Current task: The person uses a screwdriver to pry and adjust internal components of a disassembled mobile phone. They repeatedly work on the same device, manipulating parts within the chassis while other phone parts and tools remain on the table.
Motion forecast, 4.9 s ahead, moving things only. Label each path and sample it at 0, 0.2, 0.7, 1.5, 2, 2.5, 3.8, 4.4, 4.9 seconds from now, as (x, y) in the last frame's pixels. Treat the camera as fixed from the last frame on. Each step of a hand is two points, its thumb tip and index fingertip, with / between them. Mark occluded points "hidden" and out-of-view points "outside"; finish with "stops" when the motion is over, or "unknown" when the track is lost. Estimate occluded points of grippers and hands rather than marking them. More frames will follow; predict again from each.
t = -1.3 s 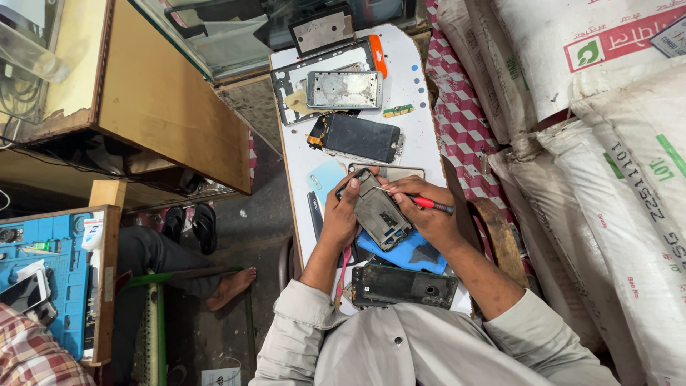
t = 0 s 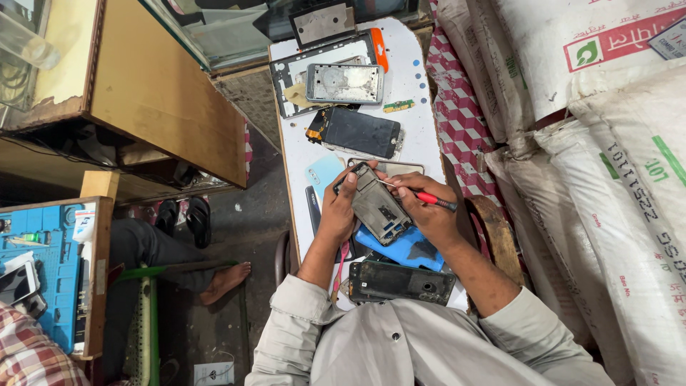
right hand: (400, 189)/(395, 185) (395, 193)/(391, 188) (396, 192)/(391, 188) (394, 196)/(391, 189) (395, 195)/(390, 189) (395, 200)/(388, 193) stops

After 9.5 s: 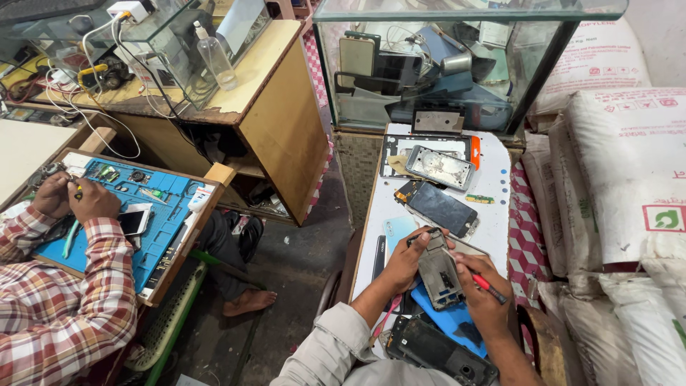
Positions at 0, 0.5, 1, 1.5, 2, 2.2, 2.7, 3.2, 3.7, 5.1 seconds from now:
left hand: (426, 231)/(446, 233) (427, 232)/(445, 233) (427, 234)/(443, 228) (427, 236)/(439, 222) (424, 233)/(435, 224) (425, 234)/(434, 224) (427, 236)/(433, 226) (426, 235)/(433, 226) (427, 236)/(433, 227) (434, 242)/(434, 224)

